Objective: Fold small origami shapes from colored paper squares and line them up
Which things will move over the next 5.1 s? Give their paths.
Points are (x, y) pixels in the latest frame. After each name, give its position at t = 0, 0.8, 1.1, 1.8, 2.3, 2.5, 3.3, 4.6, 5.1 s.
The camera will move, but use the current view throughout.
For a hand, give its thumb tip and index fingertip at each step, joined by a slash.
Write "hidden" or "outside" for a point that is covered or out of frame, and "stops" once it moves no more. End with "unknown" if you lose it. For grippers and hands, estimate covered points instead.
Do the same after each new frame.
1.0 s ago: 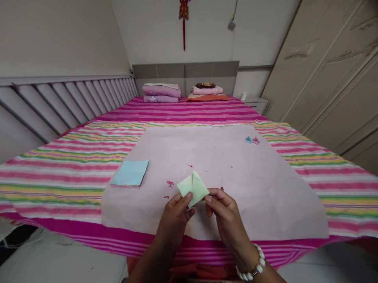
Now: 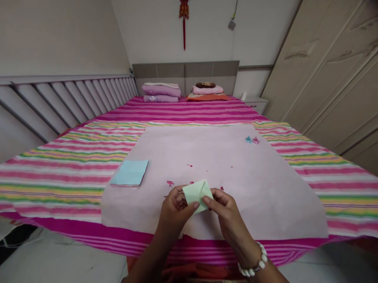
light green folded origami paper: (198, 195) (201, 204) (202, 197) (199, 202) (202, 212) (203, 212) (202, 210) (200, 202) (198, 198)
left hand: (201, 202)/(193, 189) (201, 209)/(200, 209) (199, 204)/(201, 200) (197, 206)/(200, 206) (193, 206)/(199, 202) (189, 208)/(198, 210) (193, 213)/(194, 193) (202, 204)/(201, 204) (193, 200)/(183, 204)
right hand: (205, 196)/(202, 197) (203, 205)/(203, 203) (205, 198)/(205, 197) (202, 200)/(204, 201) (205, 204)/(204, 200) (208, 208)/(206, 201) (203, 204)/(205, 209) (205, 198)/(206, 203) (203, 201)/(214, 215)

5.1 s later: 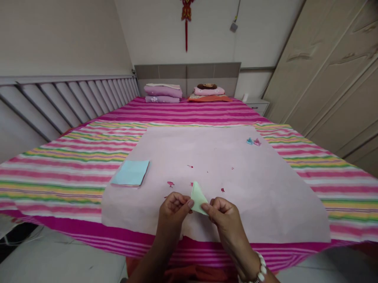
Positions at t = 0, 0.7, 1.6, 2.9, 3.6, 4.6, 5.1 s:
light green folded origami paper: (198, 199) (204, 211) (201, 203) (201, 209) (204, 215) (201, 205) (203, 208)
left hand: (193, 201)/(183, 205) (197, 206)/(188, 208) (201, 205)/(199, 193) (198, 200)/(195, 192) (198, 202)/(199, 197) (192, 199)/(189, 187) (195, 204)/(197, 199)
right hand: (204, 202)/(215, 217) (206, 201)/(206, 208) (206, 205)/(198, 202) (204, 207)/(201, 203) (207, 207)/(198, 203) (210, 205)/(209, 204) (206, 204)/(204, 206)

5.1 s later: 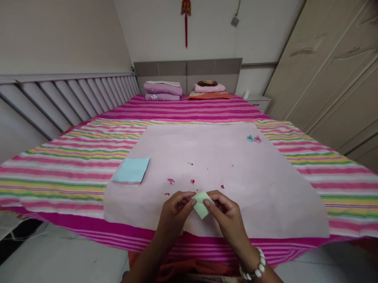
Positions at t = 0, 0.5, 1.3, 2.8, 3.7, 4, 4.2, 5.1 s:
left hand: (195, 200)/(197, 196) (201, 205)/(200, 211) (194, 203)/(194, 196) (195, 203)/(194, 200) (196, 207)/(203, 206) (197, 211)/(201, 208) (197, 211)/(200, 209) (201, 204)/(199, 209)
right hand: (205, 200)/(203, 202) (204, 199)/(207, 192) (200, 203)/(200, 208) (203, 203)/(203, 203) (207, 206)/(204, 202) (208, 206)/(203, 201) (208, 204)/(203, 198) (200, 205)/(202, 194)

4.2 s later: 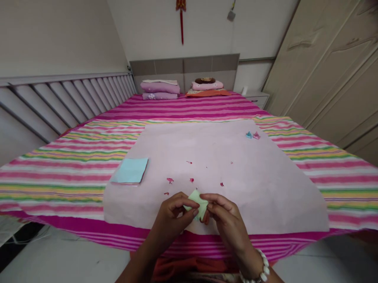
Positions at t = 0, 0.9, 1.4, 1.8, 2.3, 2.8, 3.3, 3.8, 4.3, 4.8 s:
light green folded origami paper: (198, 204) (196, 201) (195, 199) (195, 194) (202, 201) (198, 203) (200, 208) (198, 205) (199, 209) (195, 206)
left hand: (195, 210)/(199, 208) (199, 203)/(198, 208) (189, 192)/(188, 208) (193, 196)/(192, 211) (201, 206)/(205, 214) (196, 203)/(198, 202) (191, 202)/(196, 203) (197, 208)/(194, 202) (199, 204)/(198, 211) (187, 192)/(198, 200)
right hand: (207, 203)/(201, 197) (199, 204)/(201, 193) (202, 199)/(202, 205) (209, 199)/(201, 192) (205, 201)/(206, 204) (202, 203)/(205, 204) (206, 206)/(207, 202) (200, 206)/(201, 203) (200, 206)/(203, 211) (205, 200)/(201, 202)

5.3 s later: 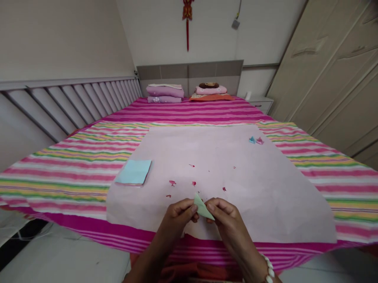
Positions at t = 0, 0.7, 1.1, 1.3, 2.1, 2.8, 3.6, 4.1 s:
left hand: (199, 205)/(202, 208) (205, 211)/(204, 199) (200, 209)/(204, 200) (202, 212)/(204, 205) (201, 203)/(204, 204) (200, 206)/(197, 199) (203, 209)/(199, 206) (203, 209)/(200, 208)
right hand: (207, 203)/(206, 211) (203, 206)/(202, 205) (206, 208)/(203, 205) (210, 207)/(206, 205) (200, 210)/(202, 211) (203, 204)/(205, 209) (202, 212)/(204, 205) (203, 209)/(203, 208)

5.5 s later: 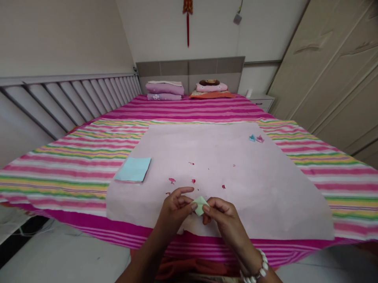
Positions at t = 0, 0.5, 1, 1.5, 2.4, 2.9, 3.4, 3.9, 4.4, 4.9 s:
light green folded origami paper: (200, 205) (199, 197) (206, 207) (200, 204) (203, 212) (201, 208) (201, 209) (200, 205) (208, 197) (206, 186)
left hand: (198, 204)/(193, 191) (201, 202)/(199, 200) (201, 204)/(205, 208) (201, 206)/(200, 206) (201, 208)/(203, 212) (204, 212)/(200, 203) (201, 208)/(199, 212) (199, 195)/(197, 209) (202, 197)/(205, 194) (204, 185)/(208, 187)
right hand: (204, 204)/(205, 214) (206, 205)/(204, 197) (207, 207)/(210, 206) (203, 208)/(203, 205) (205, 210)/(208, 208) (204, 208)/(205, 209) (202, 208)/(205, 212) (205, 200)/(202, 197) (211, 190)/(210, 193) (210, 184)/(209, 182)

